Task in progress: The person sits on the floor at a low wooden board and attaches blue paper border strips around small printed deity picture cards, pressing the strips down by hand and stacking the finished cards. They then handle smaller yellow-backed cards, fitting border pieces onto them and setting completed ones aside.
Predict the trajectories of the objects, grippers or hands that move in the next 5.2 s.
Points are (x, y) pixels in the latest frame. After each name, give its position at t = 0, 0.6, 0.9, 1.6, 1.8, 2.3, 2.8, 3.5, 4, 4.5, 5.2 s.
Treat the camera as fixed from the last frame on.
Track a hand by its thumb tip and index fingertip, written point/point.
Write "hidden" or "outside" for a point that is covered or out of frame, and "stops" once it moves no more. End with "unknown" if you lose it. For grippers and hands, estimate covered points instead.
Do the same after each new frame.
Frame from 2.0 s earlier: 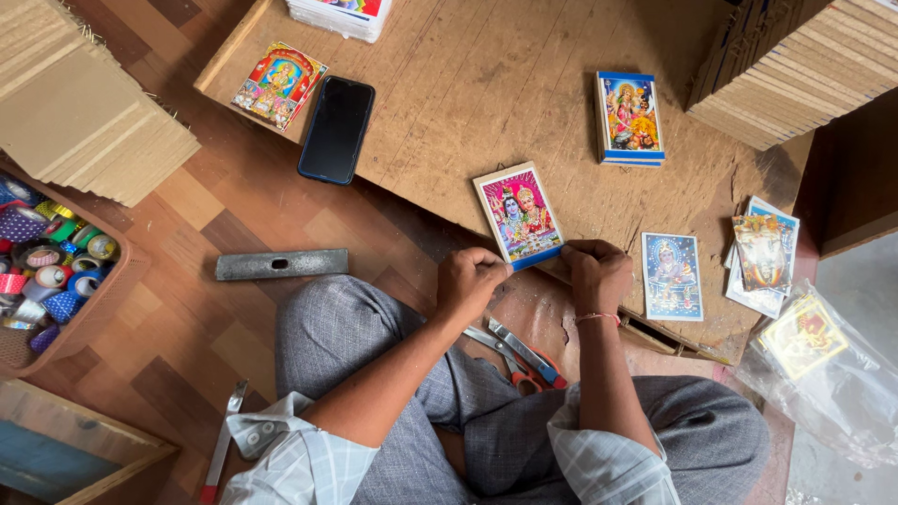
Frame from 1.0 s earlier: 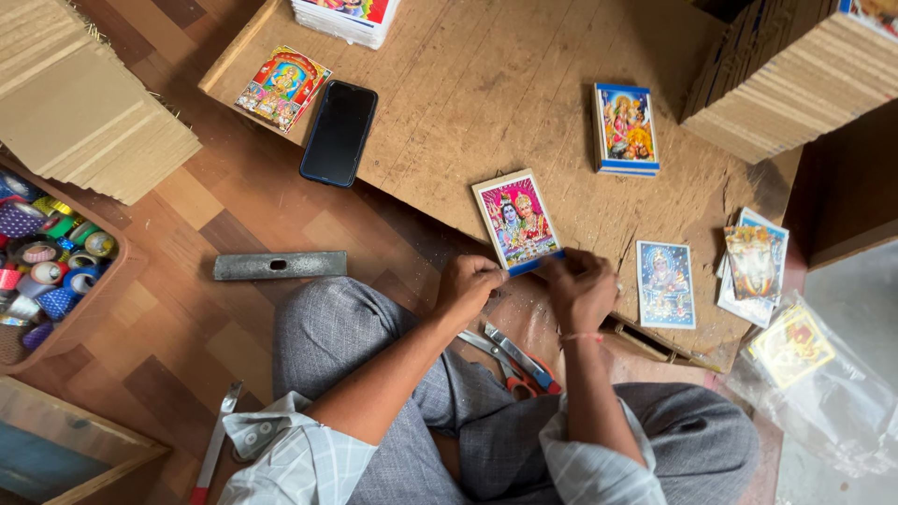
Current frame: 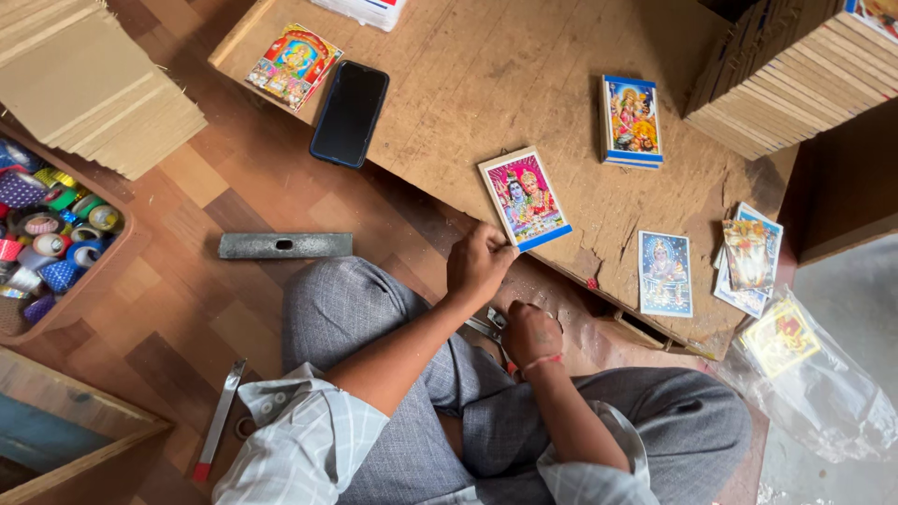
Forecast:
pink deity picture plaque: (525, 201) (523, 197) (522, 197) (517, 196) (516, 195) (514, 196) (511, 193) (507, 203) (511, 209) stops
small blue tape roll: hidden hidden hidden hidden hidden hidden hidden hidden (485, 286) (516, 276) (500, 274)
red and metal utility knife: (498, 320) (555, 340) (532, 276) (517, 262) (517, 262) (518, 299) (519, 332) stops
left hand: (515, 247)/(504, 239) (509, 246)/(517, 224) (507, 246)/(517, 224) (504, 244)/(513, 223) (504, 244)/(512, 222) (494, 242)/(510, 222) (495, 244)/(508, 225) (474, 178)/(455, 166) (496, 261)/(493, 260) (512, 291)/(526, 239) (513, 275)/(493, 284)
right hand: (500, 329)/(512, 319) (572, 282)/(555, 281) (527, 286)/(527, 259) (520, 273)/(511, 247) (519, 273)/(510, 245) (517, 286)/(508, 261) (503, 244)/(541, 224) (521, 262)/(528, 240) (554, 241)/(561, 214) (548, 280)/(533, 271) (552, 263)/(551, 260)

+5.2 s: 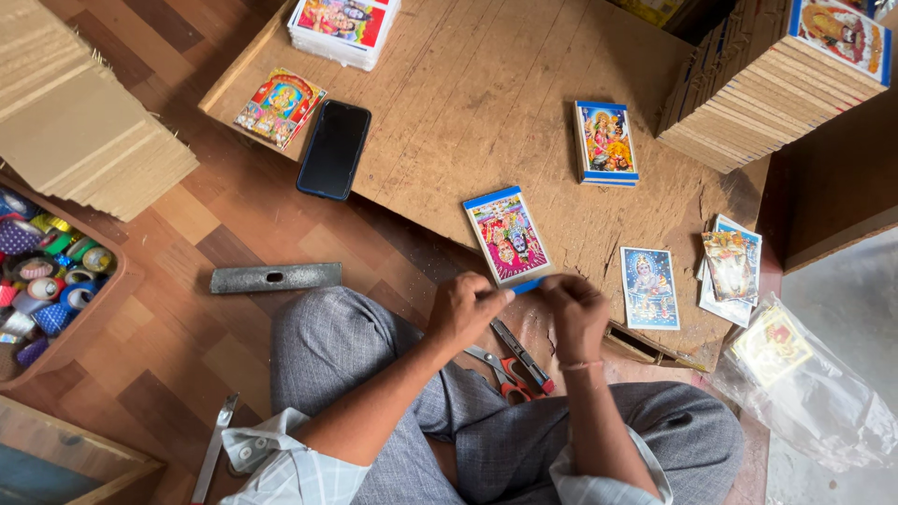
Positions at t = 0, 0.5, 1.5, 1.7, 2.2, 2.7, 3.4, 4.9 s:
red and metal utility knife: (522, 355) (522, 355) (522, 355) (522, 355) (522, 355) (522, 355) (522, 355) (506, 301)
left hand: (510, 296)/(490, 306) (502, 284)/(490, 287) (504, 283)/(495, 287) (503, 284)/(495, 287) (503, 284)/(494, 287) (499, 286)/(494, 288) (500, 285)/(499, 292) (488, 267)/(494, 243)
right hand: (548, 283)/(547, 280) (555, 269)/(558, 270) (554, 267)/(557, 269) (554, 267)/(556, 270) (551, 266)/(558, 262) (555, 269)/(557, 265) (510, 283)/(560, 271) (503, 307)/(501, 274)

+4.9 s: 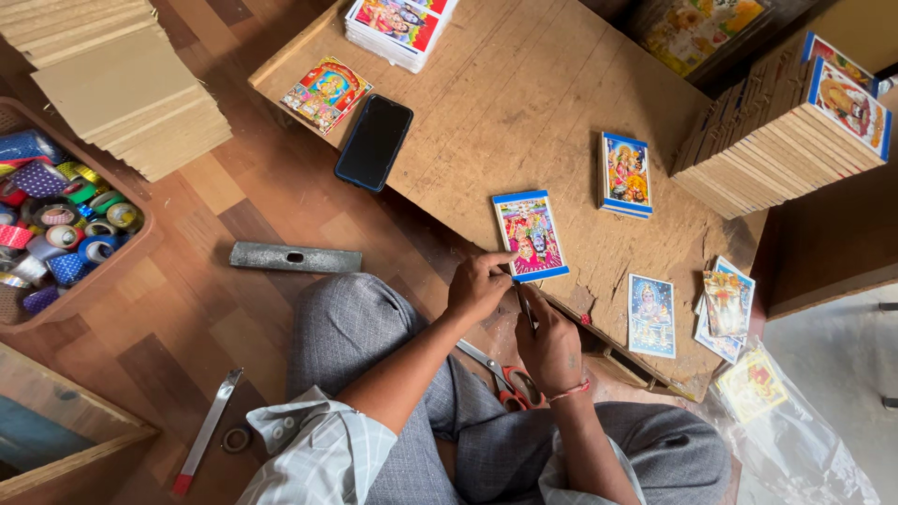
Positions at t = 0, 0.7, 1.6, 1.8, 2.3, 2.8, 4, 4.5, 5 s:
pink deity picture plaque: (530, 237) (529, 236) (566, 206) (640, 160) (626, 164) stops
red and metal utility knife: (528, 309) hidden (532, 343) stops
blank tan backing board: hidden hidden hidden hidden hidden hidden (233, 73) (516, 264) (512, 260)
blue deity picture card: (651, 316) (651, 316) (651, 316) (651, 316) (651, 316) hidden (634, 307) (661, 298) (802, 295)
left hand: (506, 275)/(515, 253) (497, 274)/(512, 254) (489, 248)/(489, 235) (494, 249)/(496, 241) (501, 251)/(500, 240) (406, 178)/(403, 167) (202, 126)/(197, 130) (477, 257)/(472, 263) (465, 247)/(461, 241)
right hand: (523, 314)/(525, 282) (519, 320)/(511, 292) (549, 247)/(586, 223) (607, 193)/(644, 186) (601, 220)/(630, 204) (568, 285)/(573, 269) (603, 349)/(653, 312) (675, 316)/(674, 314) (802, 331)/(804, 327)

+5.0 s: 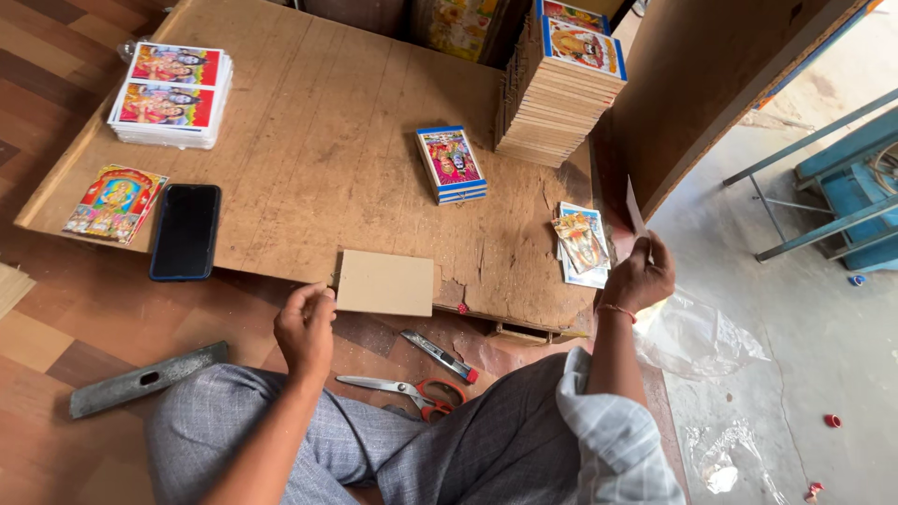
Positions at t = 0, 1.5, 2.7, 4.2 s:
blue deity picture card: (634, 208) (640, 233) (568, 226) hidden
bunch of loose deity cards: (581, 244) (627, 241) (559, 244) (526, 252)
right hand: (643, 238)/(644, 234) (645, 248)/(645, 248) (589, 236)/(577, 238) (559, 245)/(552, 252)

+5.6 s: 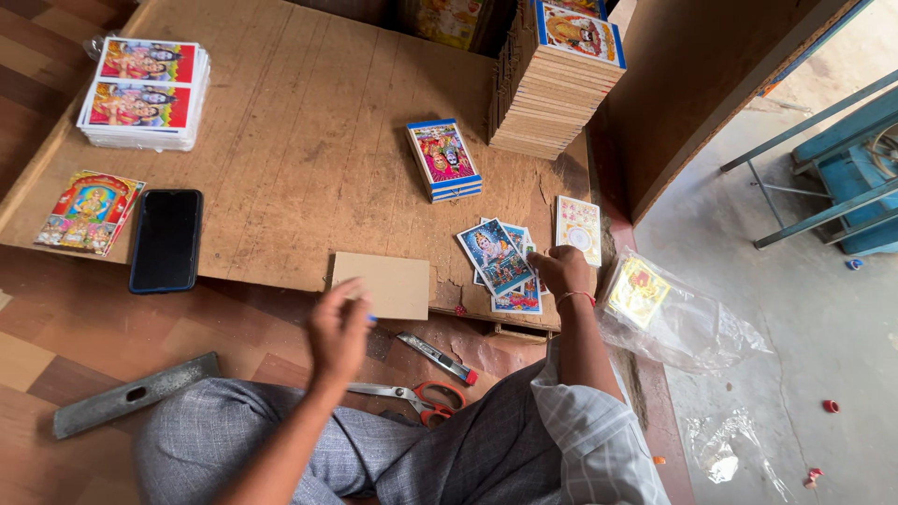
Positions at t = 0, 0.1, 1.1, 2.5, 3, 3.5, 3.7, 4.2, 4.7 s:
small blue tape roll: (369, 320) (403, 329) hidden hidden hidden hidden hidden hidden (469, 363)
bunch of loose deity cards: (501, 262) (501, 262) (495, 250) (523, 230) (506, 248) (504, 228) (502, 230) (501, 253) (497, 313)
left hand: (367, 296)/(362, 281) (407, 302)/(395, 281) (493, 274)/(489, 274) (464, 312)/(452, 291) (419, 345)/(413, 333) (413, 345)/(407, 335) (409, 347)/(405, 337) (407, 351)/(404, 341) (491, 337)/(490, 336)
right hand: (530, 257)/(545, 260) (533, 255)/(547, 256) (501, 276)/(515, 257) (525, 241)/(529, 227) (517, 243)/(517, 239) (509, 237)/(510, 219) (498, 231)/(499, 218) (515, 265)/(519, 258) (535, 340)/(528, 318)

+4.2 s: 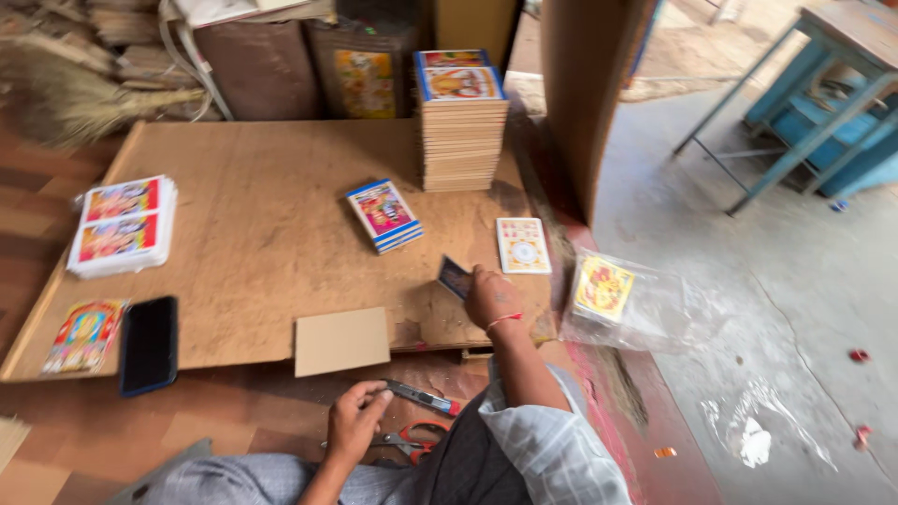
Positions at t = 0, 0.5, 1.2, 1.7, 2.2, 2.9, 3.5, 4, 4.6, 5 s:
bunch of loose deity cards: (457, 279) (440, 331) (732, 335) (689, 322) (643, 321) (642, 299) (626, 302) (598, 305) (595, 303) (599, 296)
clear plastic bag of cards: (636, 303) (636, 303) (636, 303) (644, 313) (632, 312) (633, 308) (630, 310) (623, 312) (630, 315) (617, 303)
left hand: (387, 391)/(386, 383) (440, 355)/(443, 355) (582, 423)/(580, 410) (580, 426)/(576, 411) (579, 428)/(575, 414) (581, 429)/(573, 415) (583, 428)/(577, 415) (584, 427)/(579, 414) (597, 416)/(590, 406) (578, 400)/(571, 395)
right hand: (472, 287)/(475, 280) (478, 347)/(472, 330) (766, 337)/(757, 327) (721, 328)/(715, 327) (689, 317)/(676, 316) (675, 304)/(662, 298) (658, 306)/(651, 308) (634, 326)/(627, 309) (689, 333)/(681, 326) (619, 300)/(632, 289)

